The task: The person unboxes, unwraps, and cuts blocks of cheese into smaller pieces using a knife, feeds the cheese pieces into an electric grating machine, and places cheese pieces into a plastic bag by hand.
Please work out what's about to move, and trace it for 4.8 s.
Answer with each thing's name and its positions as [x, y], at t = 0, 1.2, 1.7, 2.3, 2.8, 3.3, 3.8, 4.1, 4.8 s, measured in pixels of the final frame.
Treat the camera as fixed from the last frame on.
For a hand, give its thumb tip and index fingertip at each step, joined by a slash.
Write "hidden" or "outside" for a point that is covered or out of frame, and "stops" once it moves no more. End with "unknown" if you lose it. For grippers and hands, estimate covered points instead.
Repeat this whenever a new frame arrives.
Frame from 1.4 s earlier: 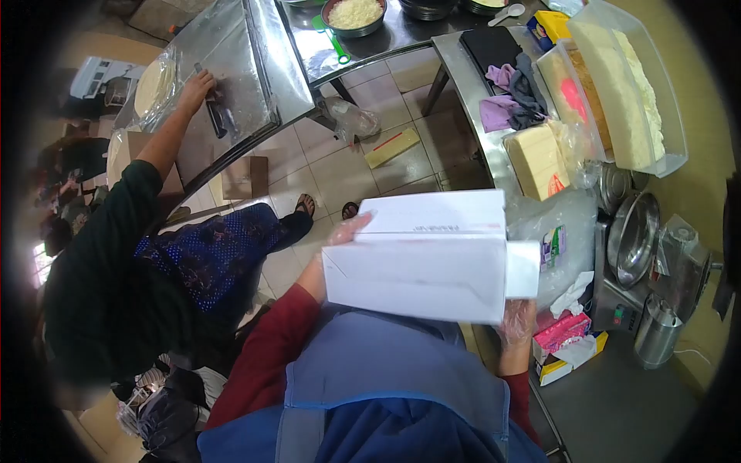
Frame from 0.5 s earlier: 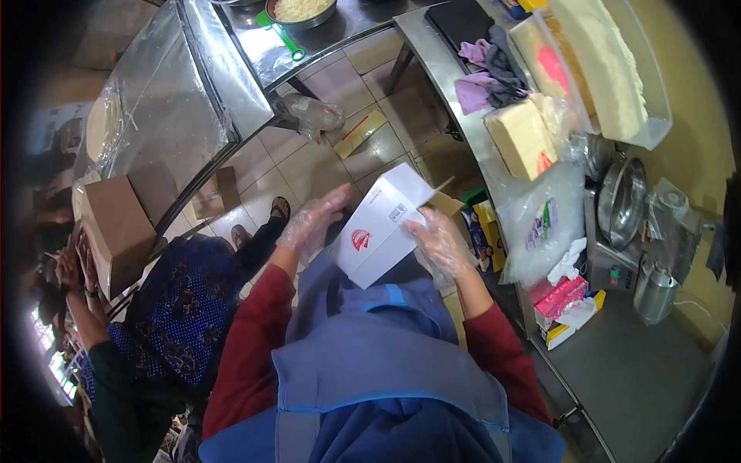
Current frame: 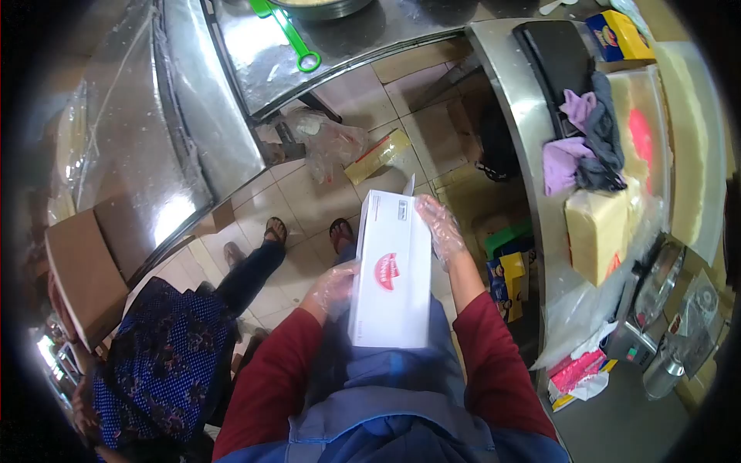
white cardboard cheese box: [391, 269] [417, 163] [404, 156] [403, 156] [389, 164] [494, 203] [549, 268] [539, 266] [539, 266]
left hand: [359, 263]/[373, 261] [394, 148]/[404, 147] [387, 142]/[398, 140] [388, 147]/[395, 148] [392, 150]/[400, 151] [398, 148]/[402, 148] [386, 144]/[389, 145] [383, 143]/[378, 134] [376, 160]/[373, 150]
right hand: [411, 204]/[409, 199] [422, 192]/[453, 159] [421, 193]/[429, 170] [418, 202]/[428, 177] [428, 193]/[420, 182] [507, 252]/[516, 248] [542, 286]/[549, 285] [498, 210]/[511, 204] [398, 211]/[398, 200]

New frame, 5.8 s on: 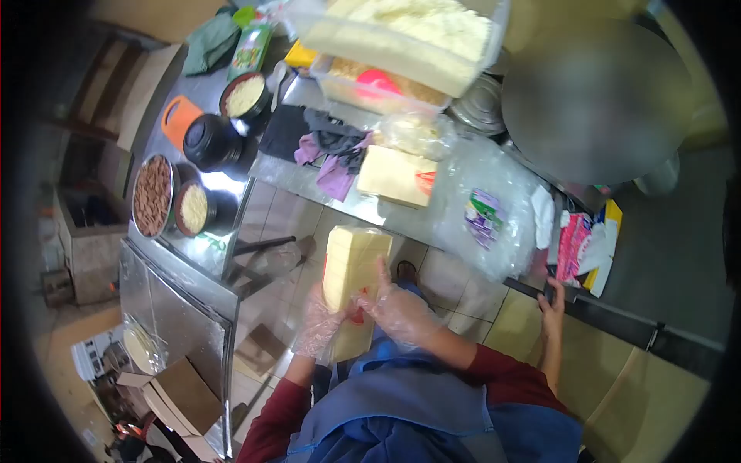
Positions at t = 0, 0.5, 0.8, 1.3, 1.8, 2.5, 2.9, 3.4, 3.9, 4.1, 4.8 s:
large cheese block: [353, 289] [494, 245] [517, 210] [517, 180] [522, 201] [501, 219] [509, 222] stops
left hand: [357, 307]/[336, 281] [496, 278]/[513, 237] [510, 251]/[526, 230] [501, 197]/[505, 155] [476, 199]/[492, 173] [468, 227]/[492, 188] [463, 230]/[497, 190] [466, 233]/[499, 196] [468, 231]/[501, 196] [469, 227]/[497, 185] [476, 238]/[490, 187]
right hand: [356, 299]/[388, 258] [540, 260]/[505, 233] [538, 239]/[512, 215] [517, 265]/[511, 249] [567, 233]/[589, 213] [556, 179]/[557, 165] [586, 207]/[587, 210] [581, 191]/[584, 200] [573, 192]/[579, 194] [586, 211]/[593, 206] [545, 277]/[560, 261]

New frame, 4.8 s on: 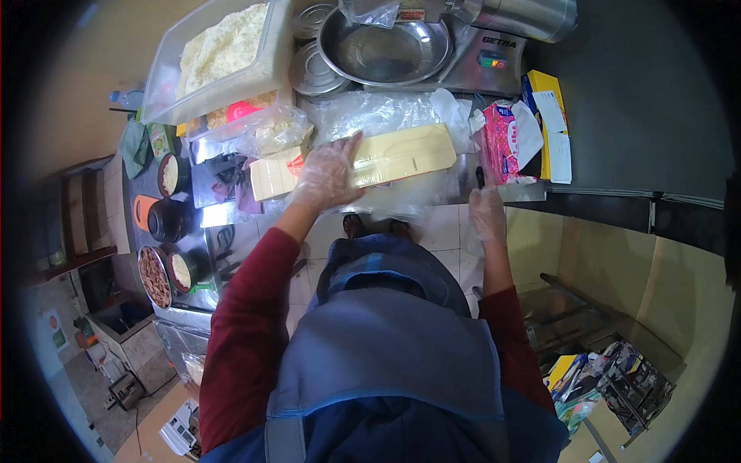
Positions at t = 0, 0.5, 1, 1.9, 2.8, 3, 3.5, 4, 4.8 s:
long black-handled knife: [480, 164] [509, 173] [493, 133] [489, 125] [414, 159] [395, 156] [390, 154] stops
left hand: [364, 189]/[353, 137] [339, 190]/[337, 142] [335, 176]/[338, 121] [328, 157]/[347, 169] [382, 185]/[363, 137] [383, 185]/[363, 138] [388, 185]/[364, 137] [389, 185]/[365, 138] [393, 171]/[367, 136]
right hand: [478, 189]/[489, 164] [463, 212]/[462, 204] [460, 146]/[459, 136] [461, 173]/[467, 160] [432, 220]/[445, 215] [416, 213]/[429, 210] [410, 207]/[424, 206] [410, 206]/[428, 205] [405, 202]/[421, 202]

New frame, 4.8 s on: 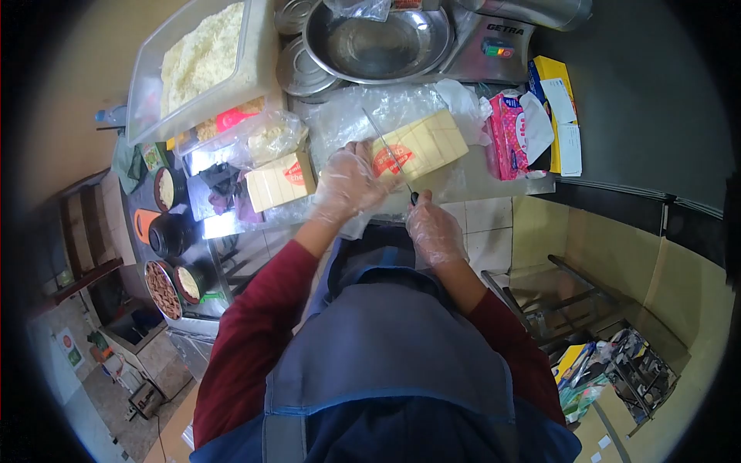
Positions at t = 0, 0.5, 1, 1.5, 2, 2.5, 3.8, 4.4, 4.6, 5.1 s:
large cheese block: [399, 156] [399, 164] [397, 168] [398, 163] [397, 161] [403, 170] [437, 161] stops
wrapped half block of cheese: hidden hidden hidden hidden hidden hidden [378, 196] [359, 186] [315, 193] [256, 197]
long black-handled knife: [391, 156] [398, 171] [393, 170] [393, 164] [391, 156] [399, 168] [417, 213] [404, 186] [402, 180] [400, 181]
left hand: [396, 175]/[367, 138] [405, 113]/[408, 109] [406, 110]/[407, 105] [389, 121]/[388, 111] [379, 179]/[377, 161] [389, 199]/[367, 159] [401, 212]/[371, 181] [373, 189]/[345, 159] [317, 173]/[309, 157] [254, 172]/[256, 176]
right hand: [411, 205]/[427, 204] [411, 208]/[425, 208] [401, 204]/[415, 205] [403, 202]/[416, 200] [404, 205]/[416, 201] [414, 221]/[430, 218] [424, 250]/[439, 245] [415, 228]/[429, 226] stops

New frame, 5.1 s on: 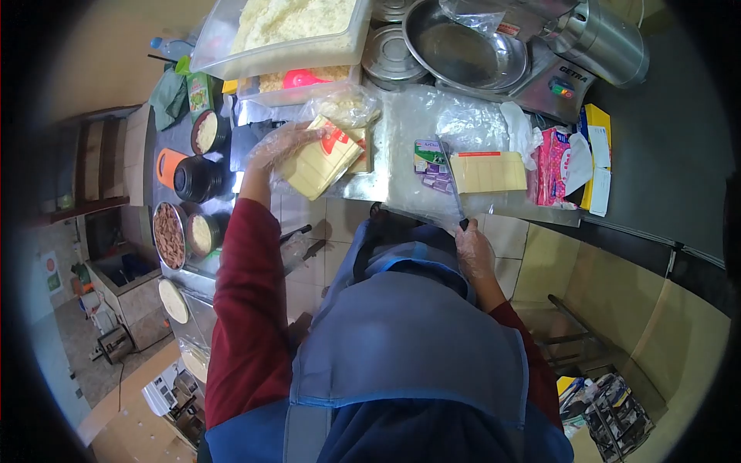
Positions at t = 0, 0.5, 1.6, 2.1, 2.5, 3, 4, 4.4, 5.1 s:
large cheese block: [487, 172] [487, 172] [434, 192] [444, 183] [447, 168] stops
long black-handled knife: [452, 183] [468, 174] [497, 192] [472, 172] [450, 161] [444, 162] [441, 165] [452, 179] [464, 167]
left hand: [325, 132]/[320, 139] [338, 121]/[308, 87] [444, 187]/[457, 173] [457, 213]/[444, 155] [458, 204]/[417, 146] [460, 199]/[420, 141] [459, 199]/[422, 144] [458, 200]/[422, 143] [446, 204]/[425, 139]
right hand: [457, 226]/[468, 226] [477, 237]/[488, 236] [498, 245]/[499, 249] [482, 226]/[491, 225] [477, 218]/[489, 213] [468, 211]/[482, 206] [472, 211]/[482, 212] [480, 227]/[491, 223] [490, 226]/[502, 225]

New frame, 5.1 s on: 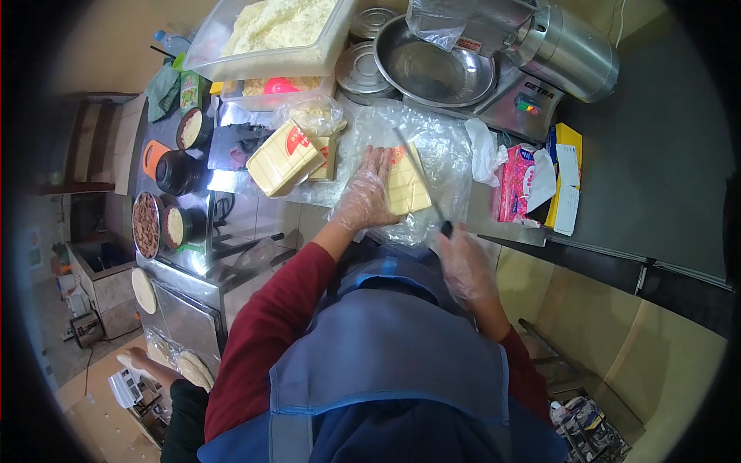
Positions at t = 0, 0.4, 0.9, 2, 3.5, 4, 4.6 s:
large cheese block: [402, 181] [401, 179] [397, 182] [400, 179] [427, 188] [416, 183] [416, 188]
long black-handled knife: [423, 179] [442, 171] [433, 152] [433, 152] [433, 152] [430, 165] [446, 190]
clear cheese wrapper with red logo: hidden [399, 170] [392, 167] [398, 196] [409, 204] hidden hidden
left hand: [401, 214]/[384, 150] [386, 165]/[389, 144] [385, 154]/[382, 151] [378, 177]/[377, 186] [462, 271]/[459, 259] [418, 213]/[395, 156] [395, 218]/[398, 156]
right hand: [439, 234]/[454, 236] [448, 206]/[462, 195] [401, 151]/[402, 147] [424, 164]/[422, 178] [491, 187]/[457, 189] [459, 209]/[464, 187] [468, 232]/[475, 222]

